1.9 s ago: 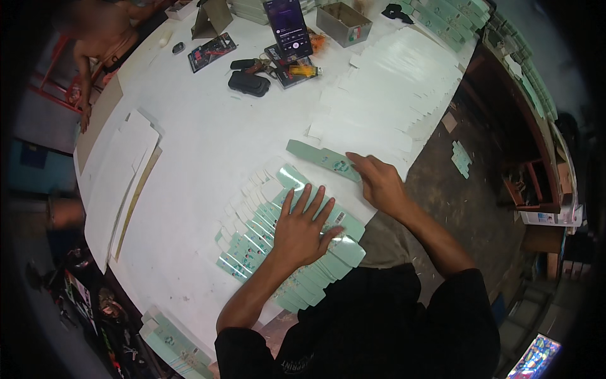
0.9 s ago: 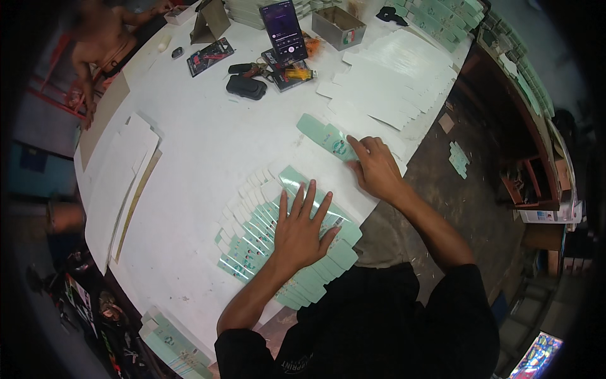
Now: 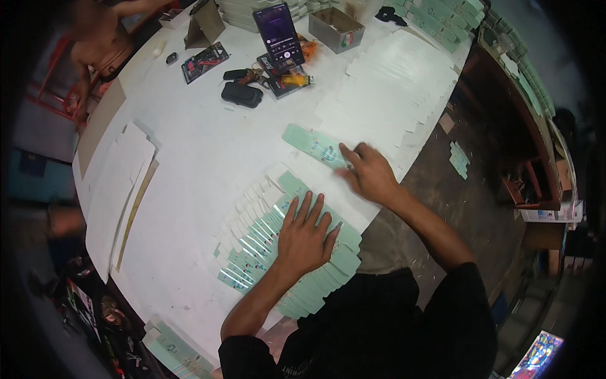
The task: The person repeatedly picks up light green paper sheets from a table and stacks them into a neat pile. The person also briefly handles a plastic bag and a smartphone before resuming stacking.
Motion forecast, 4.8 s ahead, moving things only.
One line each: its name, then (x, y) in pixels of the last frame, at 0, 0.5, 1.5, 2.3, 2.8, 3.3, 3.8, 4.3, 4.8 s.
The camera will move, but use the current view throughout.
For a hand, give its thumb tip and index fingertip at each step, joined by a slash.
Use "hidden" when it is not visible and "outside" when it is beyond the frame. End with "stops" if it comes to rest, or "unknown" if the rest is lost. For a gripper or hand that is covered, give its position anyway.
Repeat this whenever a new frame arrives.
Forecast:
light green carton sheet: (335, 157) (330, 217) hidden hidden hidden hidden hidden hidden hidden
light green carton sheet: hidden (372, 102) (340, 161) hidden hidden hidden hidden hidden hidden
light green carton sheet: hidden hidden hidden hidden (357, 139) (339, 212) hidden hidden hidden
light green carton sheet: hidden hidden hidden hidden hidden (373, 119) (341, 206) hidden hidden
light green carton sheet: hidden hidden hidden hidden hidden hidden hidden (343, 160) (338, 198)
left hand: (337, 235)/(329, 205) (348, 255)/(345, 208) (336, 227)/(338, 196) (331, 234)/(346, 198) (344, 231)/(345, 201) (345, 238)/(356, 207) (338, 239)/(353, 195) (348, 226)/(351, 189) (357, 227)/(359, 196)
right hand: (353, 163)/(343, 147) (372, 138)/(368, 117) (347, 171)/(344, 153) (341, 192)/(346, 185) (369, 151)/(363, 132) (386, 133)/(379, 111) (364, 157)/(366, 144) (356, 165)/(355, 156) (366, 139)/(367, 118)

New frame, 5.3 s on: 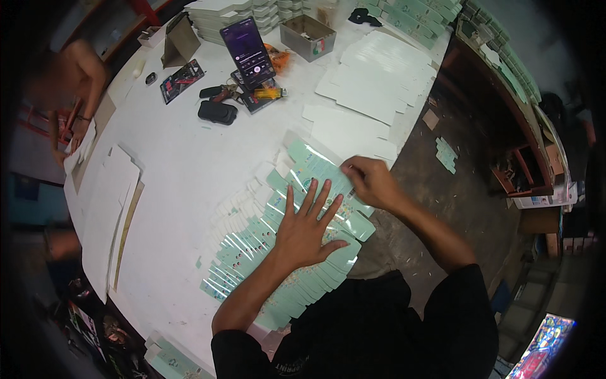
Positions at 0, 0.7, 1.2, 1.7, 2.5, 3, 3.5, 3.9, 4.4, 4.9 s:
light green carton sheet: (326, 188) (312, 217) hidden hidden hidden hidden hidden hidden hidden hidden
light green carton sheet: (352, 135) (336, 158) (327, 163) (320, 208) hidden hidden hidden hidden hidden hidden
light green carton sheet: hidden hidden hidden (345, 120) (320, 216) hidden hidden hidden hidden hidden
light green carton sheet: hidden hidden hidden hidden (369, 159) (331, 160) (321, 207) hidden hidden hidden
light green carton sheet: hidden hidden hidden hidden hidden hidden (344, 125) (325, 208) (321, 210) hidden
light green carton sheet: hidden hidden hidden hidden hidden hidden hidden hidden (336, 136) (324, 207)
left hand: (344, 238)/(337, 194) (332, 237)/(322, 205) (327, 228)/(325, 196) (341, 245)/(337, 205) (341, 241)/(326, 207) (326, 225)/(325, 192) (338, 239)/(332, 201) (325, 228)/(333, 192) (330, 225)/(329, 194) (332, 235)/(329, 196)
right hand: (341, 167)/(344, 163) (343, 187)/(338, 167) (334, 182)/(333, 161) (362, 127)/(359, 110) (346, 185)/(356, 165) (336, 180)/(341, 168) (362, 130)/(356, 115) (334, 184)/(335, 181) (344, 148)/(338, 131) (362, 120)/(358, 104)

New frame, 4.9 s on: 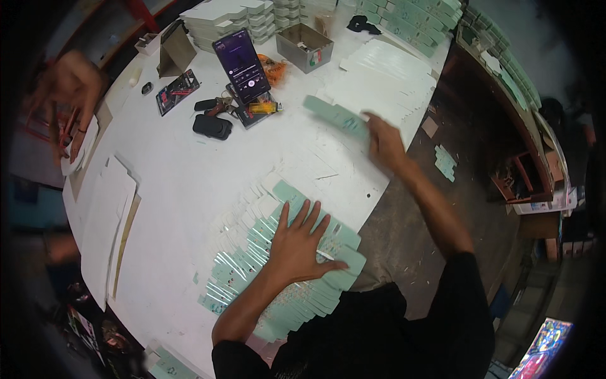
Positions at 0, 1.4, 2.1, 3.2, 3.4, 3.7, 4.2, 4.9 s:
stack of white-backed carton sheets: (383, 81) (383, 81) (383, 81) (383, 81) (383, 81) (383, 81) (383, 81) (367, 92)
left hand: (329, 252)/(327, 213) (332, 246)/(330, 212) (327, 238)/(329, 206) (270, 205)/(268, 186) (306, 214)/(286, 191) (313, 210)/(294, 188) (309, 229)/(294, 193) (315, 235)/(303, 204)
right hand: (363, 134)/(359, 118) (365, 148)/(355, 133) (346, 167)/(344, 149) (303, 252)/(286, 206) (310, 252)/(294, 207) (297, 253)/(277, 209) (296, 213)/(288, 174) (387, 61)/(394, 50)

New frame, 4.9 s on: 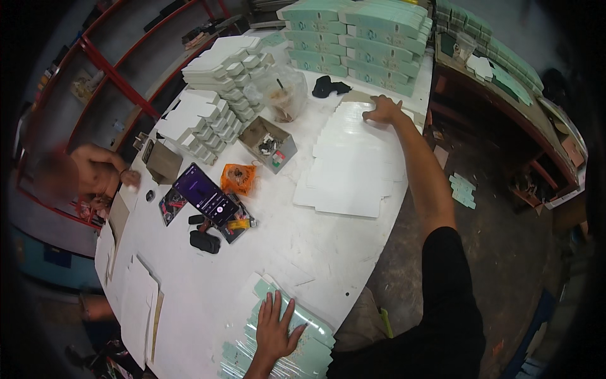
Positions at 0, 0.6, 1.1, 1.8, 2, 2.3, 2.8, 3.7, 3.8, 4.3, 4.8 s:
stack of white-backed carton sheets: (352, 159) (346, 190) (344, 201) stops
light green carton sheet: hidden hidden (321, 250) (292, 317) (295, 318) (295, 318) hidden hidden hidden hidden hidden
light green carton sheet: hidden hidden hidden hidden hidden (315, 280) (301, 321) hidden hidden hidden hidden
light green carton sheet: hidden hidden hidden hidden hidden hidden hidden (322, 253) (311, 286) (303, 321) hidden
left hand: (305, 325)/(292, 300) (307, 322)/(295, 297) (308, 324)/(295, 299) (298, 338)/(294, 310) (300, 342)/(296, 310) (310, 339)/(297, 309) (304, 339)/(303, 310) (312, 347)/(306, 316) (314, 341)/(306, 312) (309, 345)/(309, 313) (305, 333)/(304, 308)
right hand: (365, 119)/(372, 100) (359, 154)/(365, 129) (337, 276)/(327, 256) (301, 310)/(298, 306) (311, 307)/(309, 298) (332, 281)/(330, 260) (315, 305)/(313, 298) (341, 276)/(327, 262) (334, 281)/(318, 266) (331, 272)/(328, 254) (309, 299)/(308, 287)

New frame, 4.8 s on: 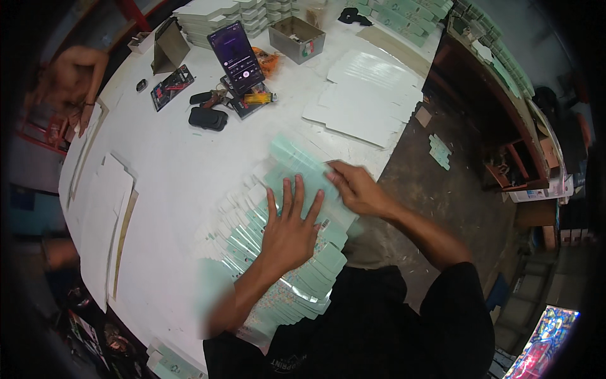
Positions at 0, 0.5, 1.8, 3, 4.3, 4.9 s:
light green carton sheet: (314, 182) (308, 209) hidden hidden hidden hidden
light green carton sheet: hidden hidden hidden hidden (312, 199) (306, 214)
left hand: (314, 229)/(317, 194) (329, 239)/(315, 201) (323, 227)/(313, 199) (315, 219)/(305, 193) (301, 223)/(310, 188) (319, 229)/(319, 203)
right hand: (324, 184)/(322, 172) (341, 161)/(334, 146) (313, 198)/(303, 167) (355, 146)/(354, 124) (318, 185)/(317, 180) (335, 167)/(334, 146)

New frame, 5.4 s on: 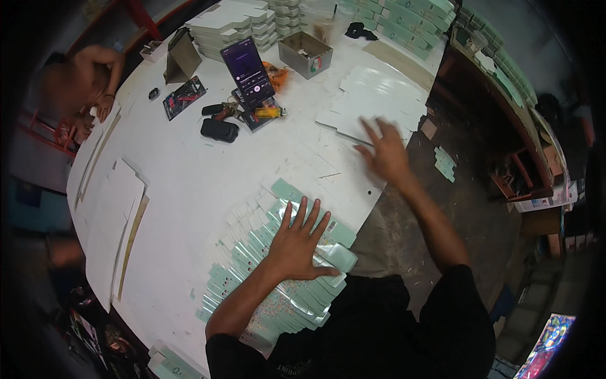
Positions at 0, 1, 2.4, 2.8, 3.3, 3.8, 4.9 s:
light green carton sheet: hidden hidden (327, 187) (323, 183) (312, 224) hidden hidden
light green carton sheet: hidden hidden hidden hidden (346, 140) (324, 169) (320, 211)
left hand: (330, 254)/(326, 212) (326, 242)/(311, 210) (326, 240)/(312, 209) (319, 237)/(313, 201) (331, 246)/(316, 212) (323, 234)/(318, 215) (320, 242)/(323, 207)
right hand: (358, 151)/(356, 132) (334, 210)/(334, 184) (340, 195)/(337, 177) (332, 197)/(331, 178) (366, 152)/(363, 133) (337, 179)/(334, 169) (331, 199)/(335, 197)

